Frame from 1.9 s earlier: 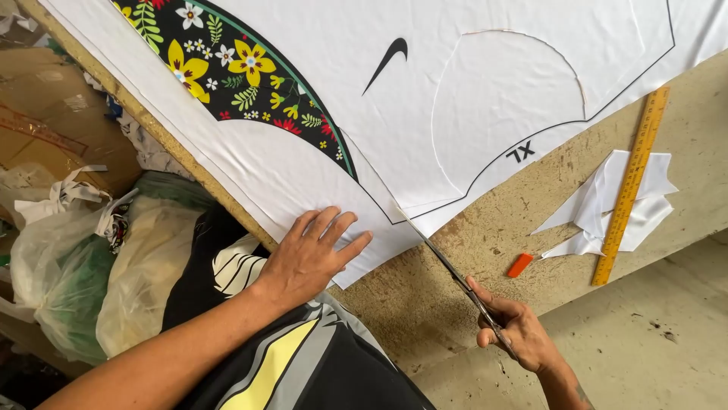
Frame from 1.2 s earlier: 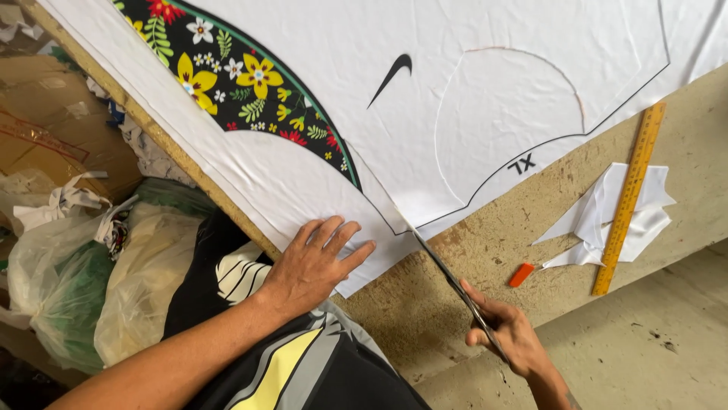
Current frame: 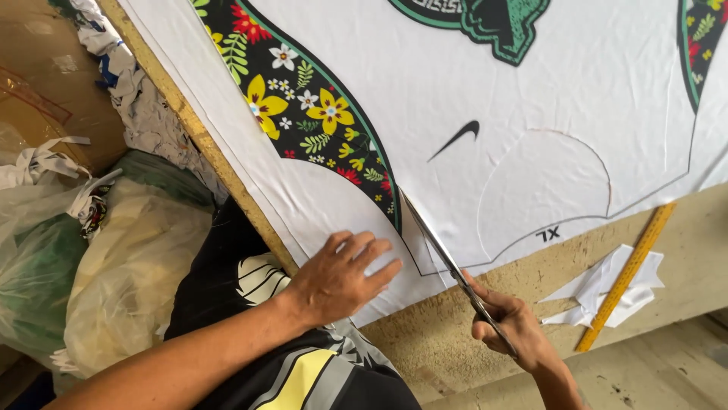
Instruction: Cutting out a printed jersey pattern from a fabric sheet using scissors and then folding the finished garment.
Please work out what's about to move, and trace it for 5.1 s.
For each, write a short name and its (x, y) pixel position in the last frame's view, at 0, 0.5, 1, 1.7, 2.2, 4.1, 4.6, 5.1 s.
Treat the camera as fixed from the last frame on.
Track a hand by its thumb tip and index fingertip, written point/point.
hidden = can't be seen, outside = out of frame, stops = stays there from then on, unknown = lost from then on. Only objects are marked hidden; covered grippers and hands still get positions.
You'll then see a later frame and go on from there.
large metal scissors: (457, 276) (464, 258) (478, 229) (480, 189) (468, 154) (344, 243) (307, 210) (289, 181)
left hand: (385, 278)/(397, 261) (376, 255)/(382, 236) (373, 246)/(380, 232) (371, 244)/(376, 230) (364, 237)/(373, 228) (241, 115)/(170, 42) (232, 102)/outside (228, 96)/outside
right hand: (480, 302)/(459, 277) (482, 307)/(464, 259) (499, 274)/(475, 230) (510, 223)/(479, 184) (504, 169)/(465, 148) (350, 303)/(361, 260) (291, 252)/(321, 198) (267, 217)/(304, 159)

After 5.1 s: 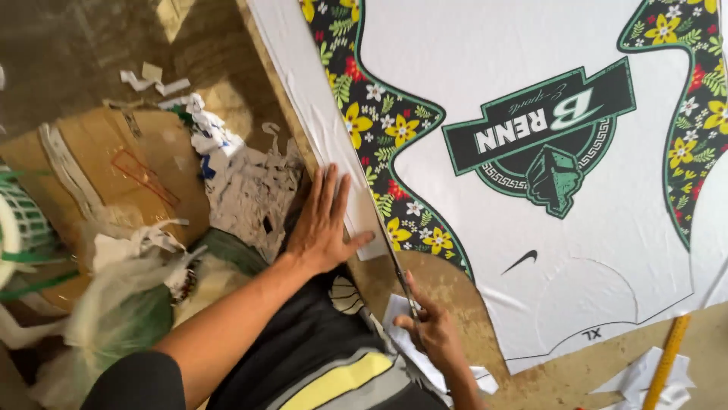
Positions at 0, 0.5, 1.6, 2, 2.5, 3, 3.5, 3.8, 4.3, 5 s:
large metal scissors: (404, 287) (388, 252) (352, 140) (343, 121) (326, 78) (316, 43) (296, 1) outside outside (223, 60)
long white fabric strip: hidden hidden (296, 78) (296, 78) (296, 78) (296, 78) (296, 78) (296, 78) (298, 93) (299, 104)
left hand: (375, 231)/(347, 169) (357, 227)/(337, 155) (340, 154)/(309, 81) (296, 25)/outside (298, 38)/outside (296, 40)/outside (292, 35)/outside (284, 18)/outside (247, 17)/outside outside
right hand: (395, 315)/(408, 269) (378, 280)/(390, 246) (333, 169)/(357, 142) (321, 138)/(349, 119) (298, 106)/(331, 81) (291, 66)/(320, 50) (274, 21)/(304, 18) outside (241, 7)/(281, 9) (166, 83)/(208, 93)

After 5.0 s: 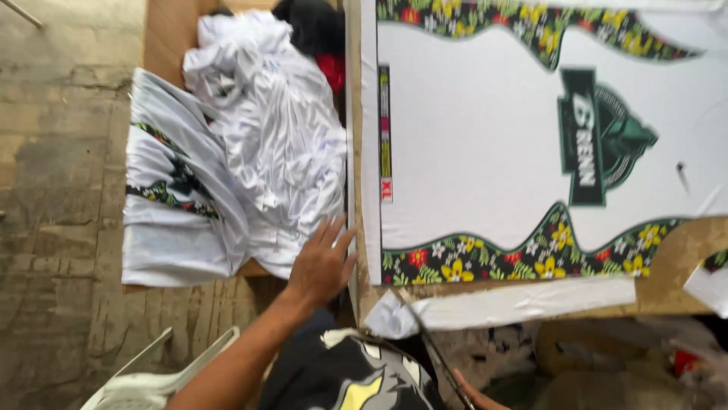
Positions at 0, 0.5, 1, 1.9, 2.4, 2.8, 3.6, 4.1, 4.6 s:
large metal scissors: (435, 347) (387, 346) (383, 336) (380, 283) (382, 251) (381, 229) (381, 177) (380, 160) (379, 120)
left hand: (357, 257)/(357, 230) (375, 246)/(375, 201) (376, 245)/(374, 200) (376, 246)/(364, 194) (371, 217)/(364, 162) (373, 187)/(366, 127) (372, 190)/(367, 127) (370, 107)/(362, 37) (370, 110)/(362, 40)
right hand: (469, 403)/(453, 371) (376, 394)/(396, 354) (364, 386)/(392, 347) (355, 316)/(389, 282) (361, 283)/(392, 256) (364, 245)/(389, 224) (364, 181)/(383, 176) (364, 157)/(385, 155) (369, 117)/(379, 127)

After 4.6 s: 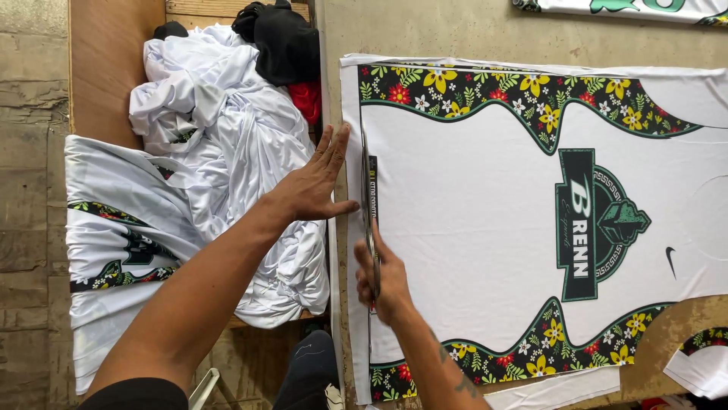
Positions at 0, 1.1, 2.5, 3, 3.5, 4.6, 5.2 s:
large metal scissors: (370, 228) (369, 142) hidden hidden hidden (706, 393) (698, 353)
long white fabric strip: (546, 392) hidden (564, 387) outside hidden hidden hidden
left hand: (359, 208)/(348, 130) (362, 210)/(355, 138) (515, 389)/(518, 383) outside outside (684, 266)/(716, 267) (674, 279)/(708, 275)
right hand: (359, 238)/(369, 225) (363, 149)/(365, 153) unknown

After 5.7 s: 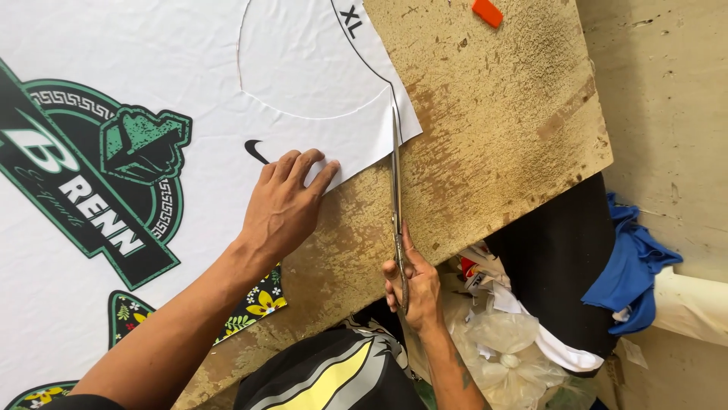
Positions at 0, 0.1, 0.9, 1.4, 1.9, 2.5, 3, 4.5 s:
large metal scissors: (397, 219) (397, 221) (398, 189) (399, 165) (482, 179) outside outside (450, 94)
left hand: (315, 189)/(333, 167) (315, 188)/(333, 167) (314, 186)/(333, 165) (317, 188)/(334, 166) (356, 192)/(367, 159) (431, 170)/(400, 136) (426, 160)/(399, 128) (426, 160)/(399, 128)
right hand: (382, 260)/(398, 228) (382, 261)/(399, 230) (383, 228)/(399, 201) (389, 201)/(397, 179) (484, 228)/(494, 179) outside outside (505, 119)/(466, 82)

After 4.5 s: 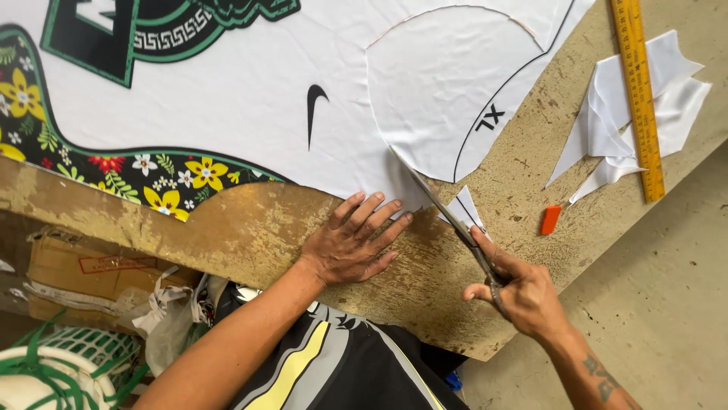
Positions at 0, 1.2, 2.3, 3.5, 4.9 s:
large metal scissors: (461, 231) (389, 208) (374, 181) hidden (453, 253)
white printed jersey panel: (193, 74) (193, 74) (193, 74) (123, 67) (226, 140)
left hand: (397, 253)/(409, 217) (324, 207)/(334, 172) (328, 210)/(333, 174) (155, 213)/(119, 162) (327, 268)/(329, 235)
right hand: (467, 294)/(476, 235) (376, 268)/(403, 223) (342, 242)/(389, 192) unknown

